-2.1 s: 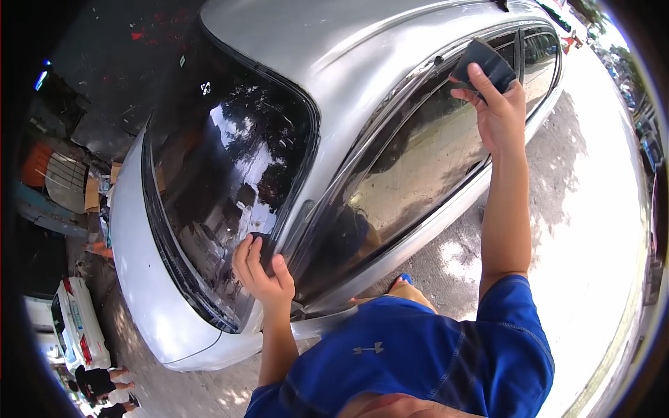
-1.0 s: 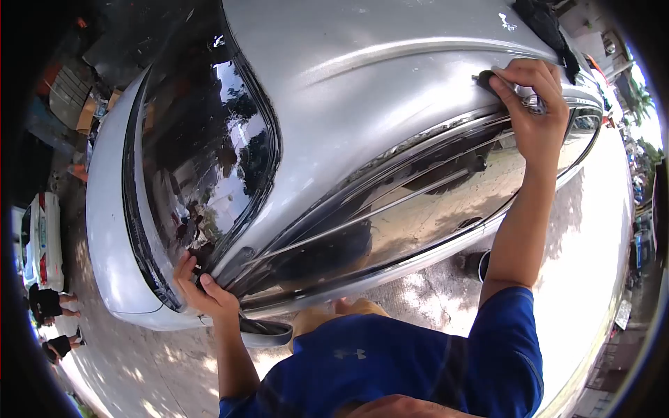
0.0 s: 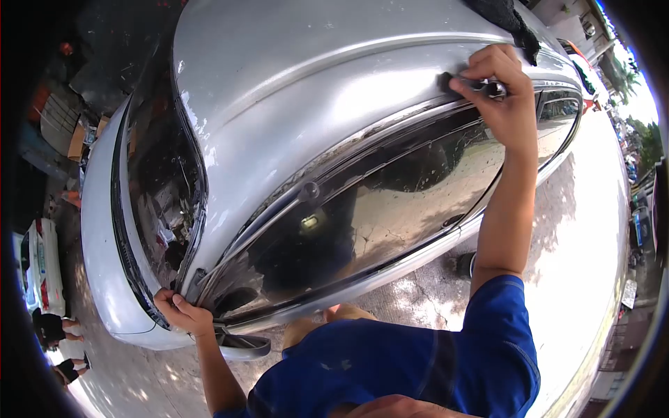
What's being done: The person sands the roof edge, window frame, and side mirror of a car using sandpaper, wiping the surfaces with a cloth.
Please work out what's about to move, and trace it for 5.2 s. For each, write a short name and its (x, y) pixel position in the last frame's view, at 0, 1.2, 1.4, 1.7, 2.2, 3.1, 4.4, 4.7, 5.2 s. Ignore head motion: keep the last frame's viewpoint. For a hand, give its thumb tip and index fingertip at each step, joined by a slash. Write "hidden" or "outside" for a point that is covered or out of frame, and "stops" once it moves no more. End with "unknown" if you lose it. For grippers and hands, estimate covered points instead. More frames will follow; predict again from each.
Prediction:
folded dark gray sandpaper: (465, 85) (449, 43) (414, 48) (477, 62) (427, 45) (481, 228) (526, 72) (511, 74) (536, 78)
left hand: (172, 295)/(169, 291) (173, 296)/(173, 296) (175, 296)/(172, 296) (345, 289)/(326, 247) (423, 129)/(413, 59) (530, 75)/(532, 56) (454, 91)/(393, 19) (450, 83)/(407, 22) (327, 230)/(285, 190)
right hand: (451, 88)/(469, 80) (410, 43)/(429, 42) (402, 39)/(430, 53) (475, 58)/(484, 74) (454, 40)/(473, 41) (488, 218)/(475, 213) (522, 70)/(532, 70) (501, 76)/(516, 73) (531, 71)/(535, 62)

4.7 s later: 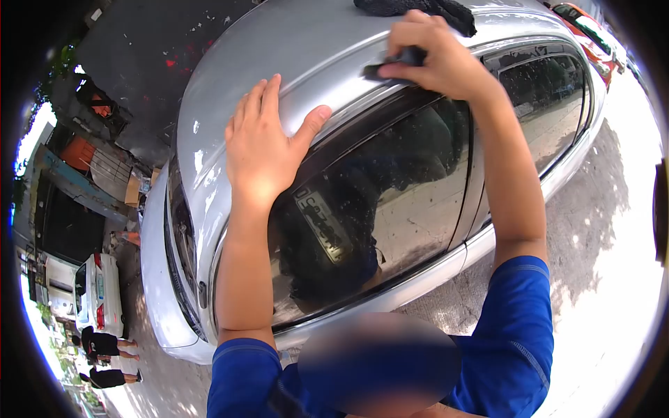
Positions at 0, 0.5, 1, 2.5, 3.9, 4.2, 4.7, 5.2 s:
folded dark gray sandpaper: (395, 65) (436, 50) (217, 228) (220, 254) (227, 227) (224, 249) (215, 283) (212, 249)
left hand: (319, 113)/(269, 83) (262, 254)/(222, 228) (194, 303)/(179, 295) (206, 321)/(196, 308) (205, 316)/(193, 305) (194, 303)/(180, 289) (212, 193)/(204, 135) (190, 281)/(187, 264)
right hand: (386, 73)/(400, 59) (420, 46)/(431, 31) (208, 222)/(215, 223) (216, 261)/(226, 279) (213, 225)/(231, 219) (209, 243)/(226, 245) (211, 278)/(217, 283) (199, 246)/(211, 244)

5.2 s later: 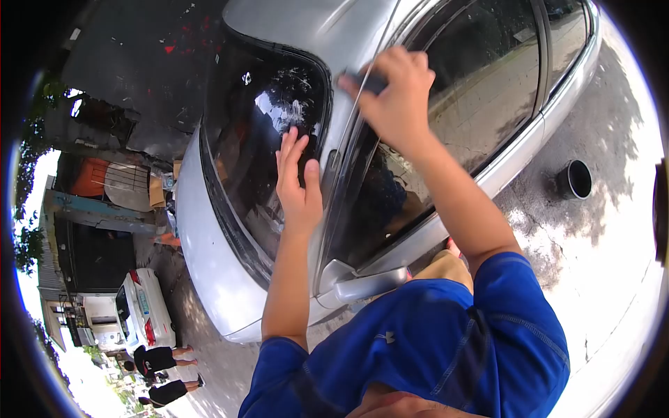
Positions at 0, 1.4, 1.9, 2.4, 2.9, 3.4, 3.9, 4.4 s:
folded dark gray sandpaper: (366, 82) (405, 19) (384, 76) (356, 102) (423, 89) (409, 10) outside outside
left hand: (310, 161)/(302, 139) (327, 104)/(323, 65) (368, 26)/outside (332, 76)/(333, 41) (347, 105)/(372, 77) (328, 61)/(334, 31) (318, 77)/(308, 44) (314, 74)/(298, 39)
right hand: (344, 85)/(365, 76) (375, 37)/(393, 35) (367, 71)/(391, 73) (350, 105)/(359, 93) (406, 83)/(429, 89) (386, 13)/(403, 12) (366, 29)/(392, 23) outside

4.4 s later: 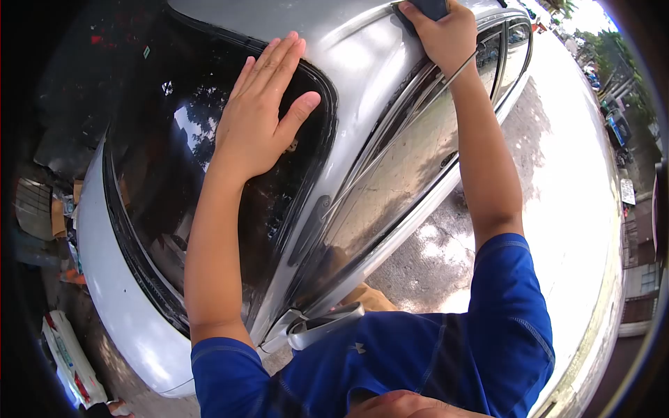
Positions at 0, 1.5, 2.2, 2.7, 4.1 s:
folded dark gray sandpaper: (426, 9) (420, 63) (448, 53) (365, 159) (486, 58)
right hand: (395, 10)/(410, 15) (371, 107)/(395, 110) (421, 52)/(435, 62) (377, 86)/(400, 85) (475, 50)/(483, 51)

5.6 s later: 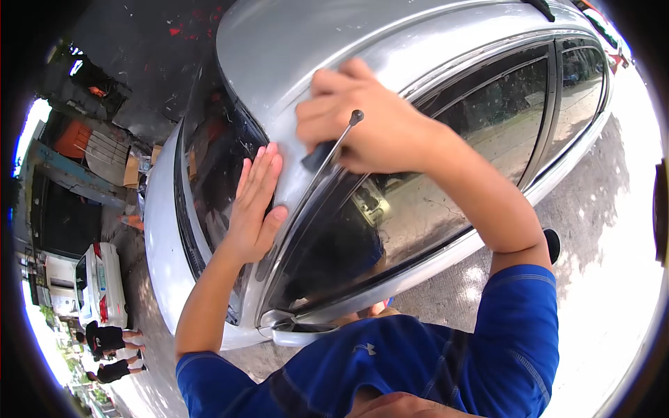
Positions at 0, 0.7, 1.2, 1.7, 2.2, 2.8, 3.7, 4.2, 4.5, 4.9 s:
folded dark gray sandpaper: (320, 156) (442, 22) (393, 58) (483, 258) (492, 284) (480, 308) (398, 328) (343, 355) (326, 353) (310, 366)
black wiping cloth: (539, 7) (539, 7) hidden hidden hidden outside (419, 262) (225, 323) (221, 349) (234, 344)
left hand: (285, 203)/(278, 152) (280, 203)/(267, 151) (334, 140)/(337, 77) (418, 82)/(454, 55) (286, 188)/(300, 121) (535, 4)/outside (412, 220)/(415, 205) (280, 308)/(260, 294) (273, 302)/(237, 296) (257, 310)/(247, 299)
right hand: (366, 120)/(360, 106) (391, 39)/(403, 39) (385, 56)/(401, 53) (486, 246)/(479, 251) (495, 277)/(494, 285) (485, 305)/(485, 308) (397, 325)/(403, 323) (342, 352)/(348, 349) (322, 348)/(328, 344) (306, 361)/(313, 359)

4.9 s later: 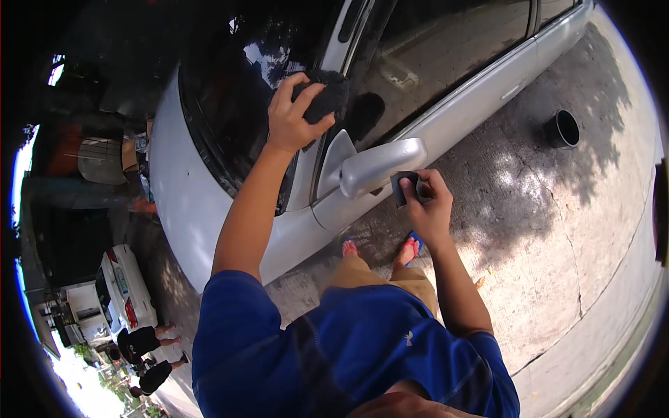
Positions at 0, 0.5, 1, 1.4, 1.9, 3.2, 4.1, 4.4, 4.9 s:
folded dark gray sandpaper: (409, 188) (345, 78) (330, 83) (367, 70) (319, 74) (320, 94) (320, 66) (314, 64) (314, 118)
black wiping cloth: (322, 96) (268, 190) stops
left hand: (329, 111)/(319, 85) (279, 203)/(267, 185) stops
right hand: (404, 180)/(411, 176) (327, 83)/(345, 88) (322, 74)/(338, 86) (357, 59)/(379, 60) (298, 101)/(323, 70) (299, 134)/(323, 102) (300, 98)/(327, 66) (297, 105)/(318, 74) (298, 129)/(323, 98)

